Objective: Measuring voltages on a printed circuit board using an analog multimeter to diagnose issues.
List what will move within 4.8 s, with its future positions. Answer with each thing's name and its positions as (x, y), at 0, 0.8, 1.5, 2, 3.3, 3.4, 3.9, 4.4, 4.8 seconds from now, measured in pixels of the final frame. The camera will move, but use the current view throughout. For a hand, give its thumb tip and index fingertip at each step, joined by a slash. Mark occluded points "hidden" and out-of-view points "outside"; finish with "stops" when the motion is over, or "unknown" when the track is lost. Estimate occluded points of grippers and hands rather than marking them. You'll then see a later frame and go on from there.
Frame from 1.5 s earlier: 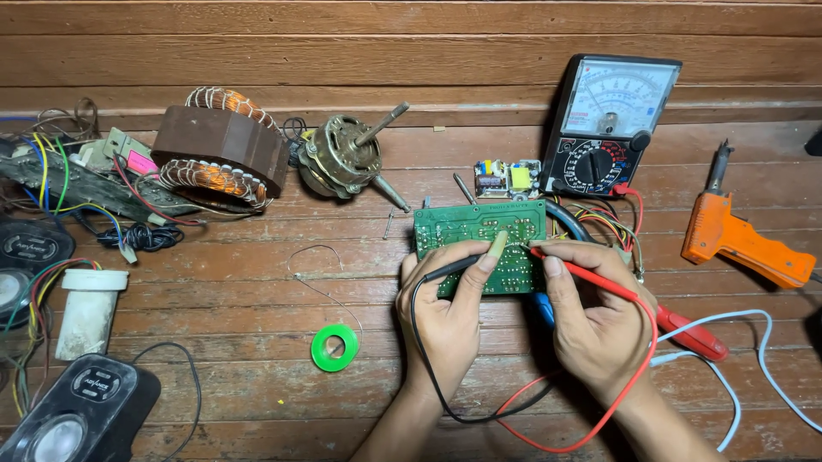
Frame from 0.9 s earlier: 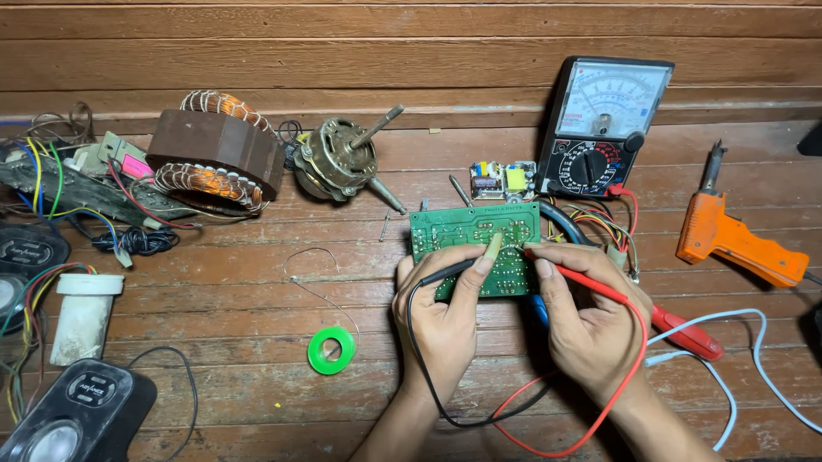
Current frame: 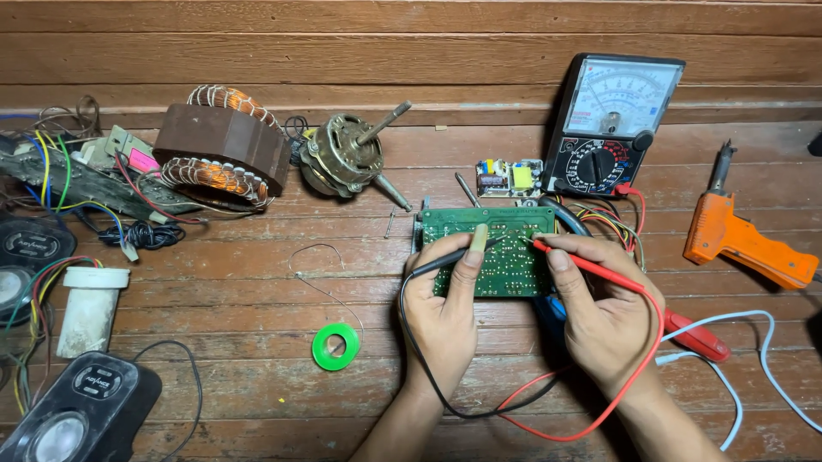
red multimeter probe with lead: (582, 263) (575, 267) (589, 262) (575, 272) stops
right hand: (557, 255)/(551, 239) (549, 258)/(544, 244) (568, 253)/(571, 246) (547, 260)/(544, 248) (539, 265)/(532, 256) (548, 260)/(542, 252) (550, 259)/(547, 247) (546, 260)/(544, 248) (546, 262)/(541, 251)

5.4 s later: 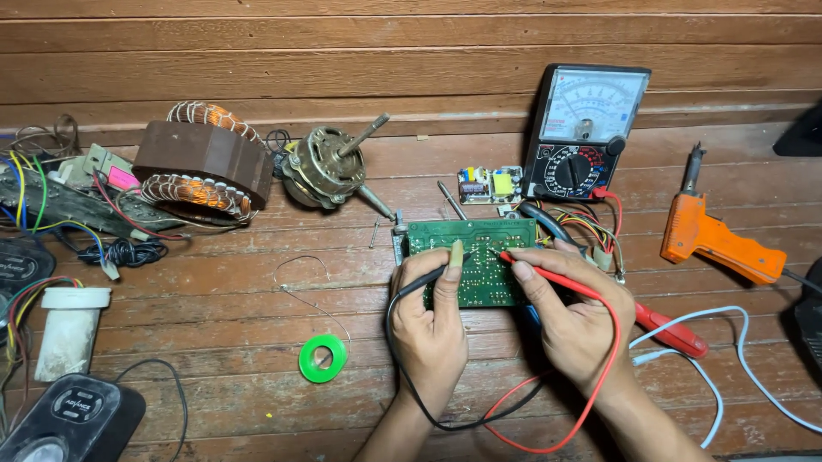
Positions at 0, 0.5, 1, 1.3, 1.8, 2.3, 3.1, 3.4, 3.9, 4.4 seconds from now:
green printed circuit board: (473, 263) (475, 257) (499, 247) (509, 246) (507, 247) (507, 247) (509, 251) (525, 249) (536, 243) (538, 242)
red multimeter probe with lead: (548, 276) (564, 268) (589, 256) (600, 253) (599, 253) (596, 253) (579, 265) (601, 252) (613, 248) (614, 247)
black multimeter probe with lead: (429, 276) (413, 271) (405, 271) (392, 275) (387, 277) (396, 278) (388, 274) (410, 282) (408, 272) (398, 273)
left hand: (448, 267)/(454, 258) (427, 263)/(440, 247) (418, 262)/(444, 253) (406, 263)/(434, 253) (399, 266)/(420, 247) (409, 266)/(433, 252) (408, 262)/(427, 244) (424, 264)/(454, 247) (427, 257)/(440, 232) (419, 262)/(426, 252)
right hand: (522, 266)/(514, 256) (543, 258)/(535, 245) (572, 243)/(563, 235) (585, 239)/(574, 229) (583, 239)/(574, 229) (582, 240)/(573, 231) (561, 255)/(548, 246) (583, 237)/(574, 230) (601, 235)/(592, 227) (603, 235)/(595, 227)

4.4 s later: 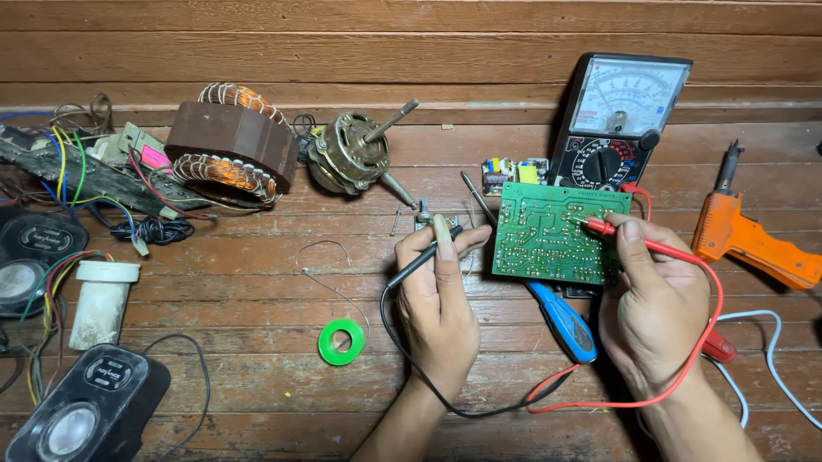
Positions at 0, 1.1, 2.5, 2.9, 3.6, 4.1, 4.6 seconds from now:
green printed circuit board: (561, 235) (530, 227) (536, 232) stops
red multimeter probe with lead: (641, 243) (571, 266) (559, 275) stops
black multimeter probe with lead: (421, 258) (437, 262) (449, 270) stops
left hand: (443, 248)/(449, 238) (459, 256)/(469, 243) (468, 262)/(480, 250) stops
right hand: (630, 229)/(622, 221) (550, 262)/(545, 248) (538, 270)/(534, 252) (539, 270)/(535, 254) stops

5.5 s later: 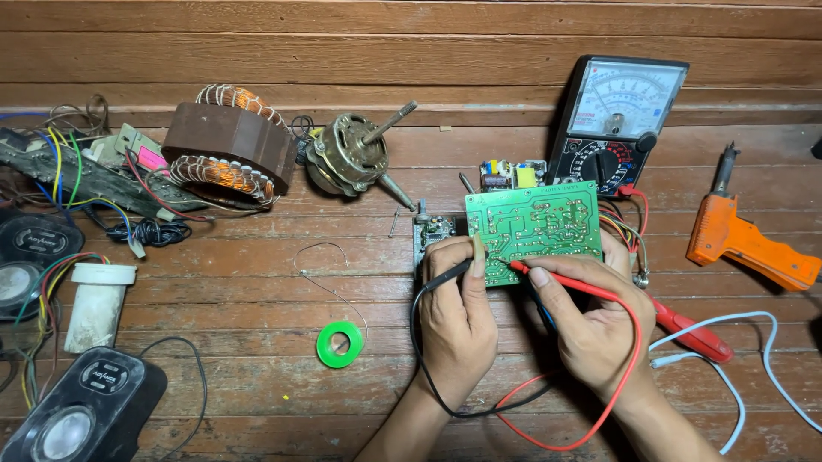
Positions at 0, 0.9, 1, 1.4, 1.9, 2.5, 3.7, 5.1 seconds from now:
green printed circuit board: (533, 234) (534, 234) (533, 234) (534, 234) (533, 235) (534, 235) (521, 230) (510, 265)
red multimeter probe with lead: (560, 280) (561, 282) (558, 281) (556, 284) (554, 285) (553, 287) (595, 246) (593, 274)
black multimeter probe with lead: (450, 273) (448, 270) (450, 270) (448, 270) (446, 270) (448, 270) (413, 258) (431, 271)
left hand: (470, 267)/(480, 250) (470, 263)/(478, 249) (470, 264)/(478, 249) (469, 266)/(477, 249) (468, 266)/(476, 249) (468, 266)/(476, 251) (430, 248)/(443, 231) (461, 252)/(461, 244)
right hand: (537, 273)/(530, 262) (540, 273)/(529, 269) (536, 277)/(529, 268) (532, 277)/(525, 269) (530, 278)/(523, 269) (525, 279)/(520, 271) (571, 273)/(556, 248) (559, 271)/(558, 253)

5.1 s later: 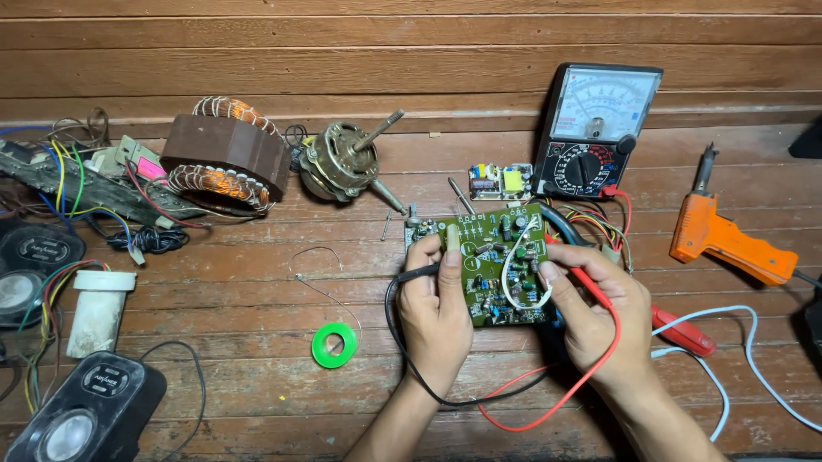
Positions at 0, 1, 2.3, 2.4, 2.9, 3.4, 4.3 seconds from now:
green printed circuit board: (497, 266) (498, 266) (517, 225) (515, 226) (502, 235) (516, 217) (518, 215)
red multimeter probe with lead: (578, 272) (578, 274) (592, 272) (589, 271) (607, 271) (611, 268) (612, 266)
black multimeter probe with lead: (421, 272) (422, 272) (410, 271) (404, 271) (400, 268) (399, 262) (399, 261)
left hand: (449, 253)/(450, 246) (450, 255)/(452, 245) (445, 247)/(443, 231) (435, 248)/(435, 229) (425, 243)/(424, 223) (411, 250)/(402, 244) (422, 247)/(419, 242)
right hand: (545, 270)/(544, 253) (549, 265)/(539, 252) (553, 267)/(553, 251) (554, 267)/(555, 250) (574, 253)/(566, 242) (579, 253)/(579, 237) (580, 248)/(577, 235)

